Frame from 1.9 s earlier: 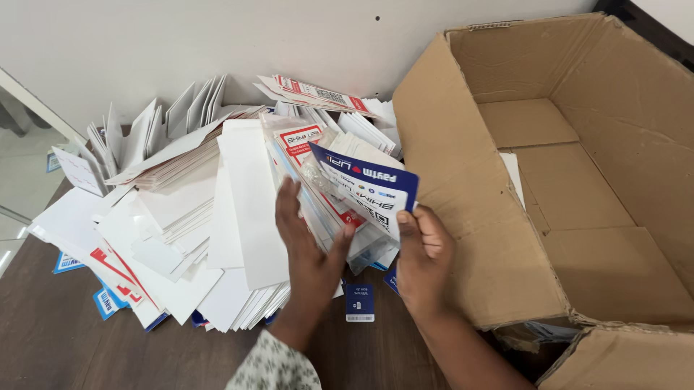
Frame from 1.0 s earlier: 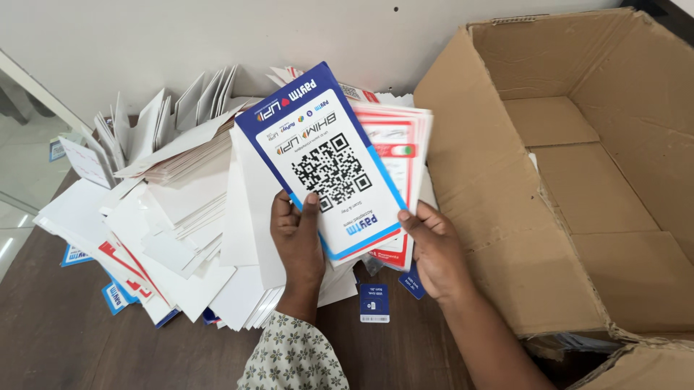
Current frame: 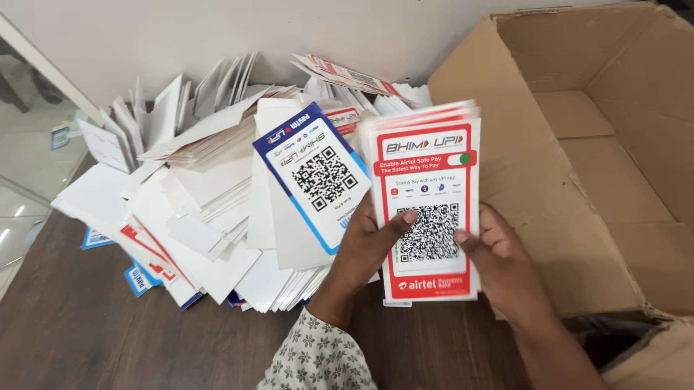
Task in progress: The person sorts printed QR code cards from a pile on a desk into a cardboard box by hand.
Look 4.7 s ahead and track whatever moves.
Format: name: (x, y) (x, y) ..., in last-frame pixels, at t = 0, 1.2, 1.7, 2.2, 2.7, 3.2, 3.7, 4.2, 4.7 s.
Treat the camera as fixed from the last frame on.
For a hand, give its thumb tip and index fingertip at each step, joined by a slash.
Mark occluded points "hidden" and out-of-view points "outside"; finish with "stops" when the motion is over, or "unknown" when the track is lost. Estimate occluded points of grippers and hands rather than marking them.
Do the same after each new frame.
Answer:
brown cardboard box: (586, 173) (586, 173) (597, 201) (604, 187) (600, 185) (596, 155) stops
stack of red Airtel QR cards: (427, 211) (380, 194) (373, 209) (380, 208) (380, 209) (433, 137) (502, 52) (513, 44) (628, 102)
left hand: (411, 212)/(403, 178) (362, 186)/(358, 171) (354, 202)/(352, 184) (360, 201)/(359, 188) (361, 201)/(359, 187) (412, 135)/(412, 118) (443, 111)/(439, 82) (387, 120)/(422, 94) (575, 206)/(568, 155)
right hand: (456, 226)/(447, 205) (681, 288)/outside (508, 164)/(522, 110) (528, 185)/(537, 108) (528, 188)/(528, 125) (443, 137)/(434, 105) (517, 64)/(521, 26) (518, 85)/(525, 47) (640, 76)/(628, 72)

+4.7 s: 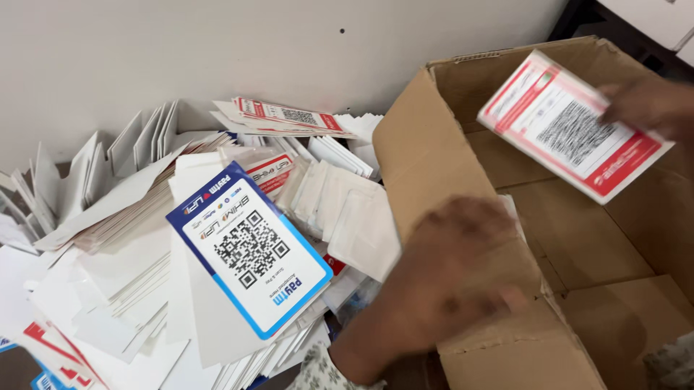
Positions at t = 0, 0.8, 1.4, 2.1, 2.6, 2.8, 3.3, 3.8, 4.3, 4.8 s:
blue Paytm QR cards: (249, 249) (249, 249) (249, 249) (247, 257) (251, 256) (219, 249) (182, 226) stops
stack of red Airtel QR cards: (575, 128) (519, 165) (497, 147) stops
stack of red Airtel QR cards: (291, 116) (291, 116) (291, 116) (291, 116) (291, 116) (291, 116) (298, 112) (262, 18) (320, 174) (312, 186)
white envelope: hidden hidden hidden hidden hidden hidden hidden hidden (207, 245) (173, 296)
left hand: (513, 297)/(502, 230) (556, 385)/(587, 314) outside/(585, 320) (269, 254)/(218, 230) (271, 239)/(201, 197) (284, 216)/(226, 177) (278, 125)/(276, 125) (194, 100)/(208, 70) (343, 279)/(305, 211) (326, 240)/(274, 171)
right hand: (582, 102)/(571, 97) (539, 173)/(536, 166) (502, 151)/(502, 153) (327, 255)/(314, 228) (314, 258)/(298, 219) (316, 263)/(300, 222) (324, 257)/(305, 215) (336, 243)/(315, 212) (367, 177)/(368, 160) (369, 164)/(367, 150)

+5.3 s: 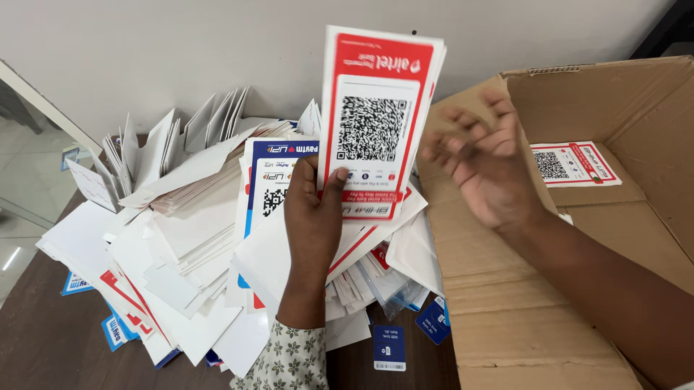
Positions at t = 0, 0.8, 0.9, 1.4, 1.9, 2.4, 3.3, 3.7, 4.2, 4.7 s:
stack of red Airtel QR cards: (374, 128) (531, 51) (592, 55) (579, 163) (560, 164) stops
stack of red Airtel QR cards: (374, 230) (374, 230) (374, 230) (374, 230) (374, 230) (371, 224) (388, 162) (410, 148) (392, 178) (527, 64)
white envelope: (271, 258) (271, 258) (271, 258) (271, 258) (347, 202) (336, 208) (259, 280) stops
left hand: (347, 170)/(343, 164) (396, 219)/(363, 159) (398, 234)/(367, 168) (400, 238)/(368, 173) (358, 246)/(318, 166) (328, 193)/(313, 180) (333, 179)/(302, 127) (371, 189)/(353, 146) (368, 184)/(351, 147) (388, 250)/(358, 174)
right hand: (459, 147)/(477, 95) (561, 62)/(550, 54) (616, 54)/(612, 33) (585, 171)/(580, 165) (554, 108)/(571, 110) (404, 191)/(406, 210) (429, 179)/(428, 159) (432, 168)/(428, 142) (415, 182)/(407, 148) (552, 86)/(545, 71)

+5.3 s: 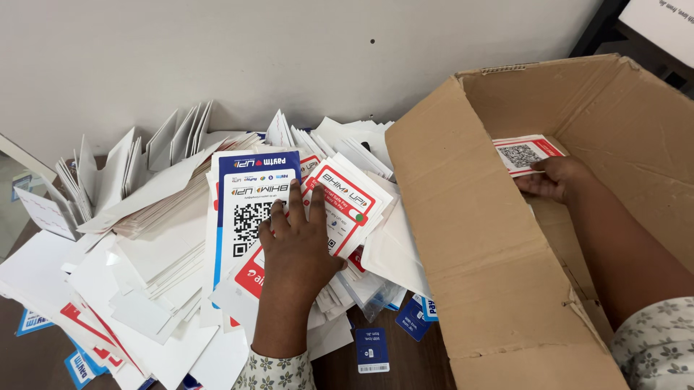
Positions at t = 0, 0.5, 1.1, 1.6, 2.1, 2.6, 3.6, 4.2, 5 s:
red Airtel QR card: (327, 222) (327, 222) (297, 226) (326, 196) (570, 97) (522, 154) (503, 163) stops
stack of Airtel and Paytm cards: hidden hidden hidden hidden hidden hidden (373, 141) (361, 205) (352, 187)
white envelope: (233, 292) (233, 292) (335, 240) (331, 226) (331, 226) (331, 226) hidden hidden hidden
left hand: (345, 266)/(316, 184) (312, 230)/(288, 167) (277, 188)/(272, 185) (290, 181)/(281, 158) (349, 267)/(306, 190) (315, 227)/(296, 173) (315, 184)/(298, 143) (326, 192)/(317, 160) (340, 192)/(305, 157)
right hand: (535, 163)/(530, 166) (495, 68)/(508, 50) (368, 207)/(366, 192) (366, 214)/(362, 214) (557, 124)/(557, 119) (516, 153)/(517, 164) (399, 158)/(384, 140) (379, 184)/(365, 185) (381, 176)/(383, 132)

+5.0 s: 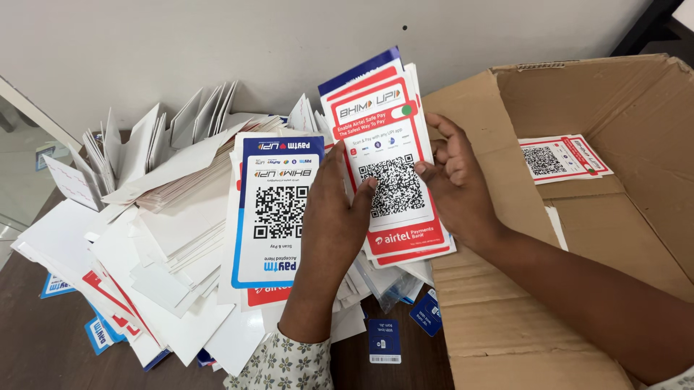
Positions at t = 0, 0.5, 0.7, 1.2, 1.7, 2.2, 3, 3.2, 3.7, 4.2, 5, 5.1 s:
stack of Airtel and Paytm cards: (387, 173) (372, 174) (368, 169) (419, 136) (396, 144) (593, 88) (548, 161) stops
stack of red Airtel QR cards: hidden hidden hidden (380, 195) (380, 195) (380, 195) (380, 195) (380, 195) (371, 195) (368, 195) (371, 138) (371, 129)
left hand: (371, 179)/(337, 140) (345, 165)/(326, 150) (335, 162)/(323, 157) (362, 178)/(339, 142) (362, 166)/(339, 123) (389, 184)/(348, 129) (378, 205)/(335, 167) (374, 204)/(330, 164) (349, 222)/(309, 169) (343, 224)/(311, 171) (350, 182)/(292, 113) (355, 179)/(287, 115)
right hand: (413, 165)/(419, 119) (406, 174)/(415, 157) (406, 167)/(426, 125) (424, 158)/(433, 141) (413, 160)/(403, 140) (589, 118)/(592, 98) (541, 134)/(549, 154) (493, 117)/(491, 119) (377, 220)/(396, 190) (374, 213)/(399, 179) (398, 169)/(402, 127) (400, 161)/(396, 128)

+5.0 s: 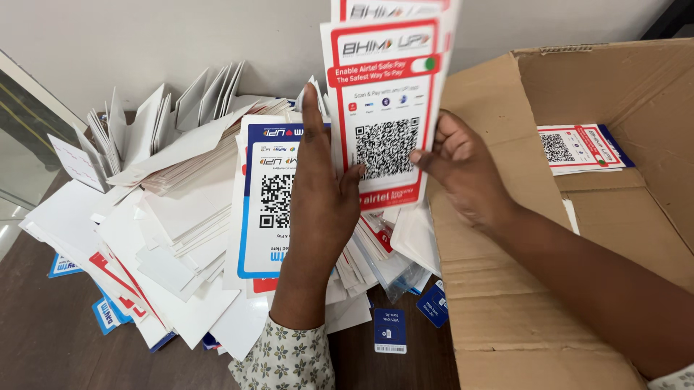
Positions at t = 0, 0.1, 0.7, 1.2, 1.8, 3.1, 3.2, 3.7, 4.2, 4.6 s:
blue Paytm QR cards: (274, 200) (274, 200) (274, 200) (274, 200) (274, 200) (278, 198) (274, 197) (313, 118) (329, 127) (319, 121)
stack of red Airtel QR cards: (386, 119) (387, 108) (396, 124) (436, 81) (582, 146) (569, 147) stops
left hand: (362, 166)/(304, 89) (368, 162)/(298, 90) (373, 160)/(321, 96) (365, 154)/(313, 91) (341, 159)/(296, 114) (272, 202)/(226, 160) (265, 196)/(223, 150) (296, 143)/(280, 115) (308, 155)/(279, 104) (305, 150)/(271, 99)
right hand: (413, 154)/(418, 109) (415, 144)/(413, 109) (413, 157)/(424, 105) (464, 105)/(452, 93) (584, 154)/(582, 153) (325, 209)/(330, 177) (325, 210)/(327, 178) (358, 137)/(356, 124) (367, 135)/(361, 116) (364, 136)/(357, 107)

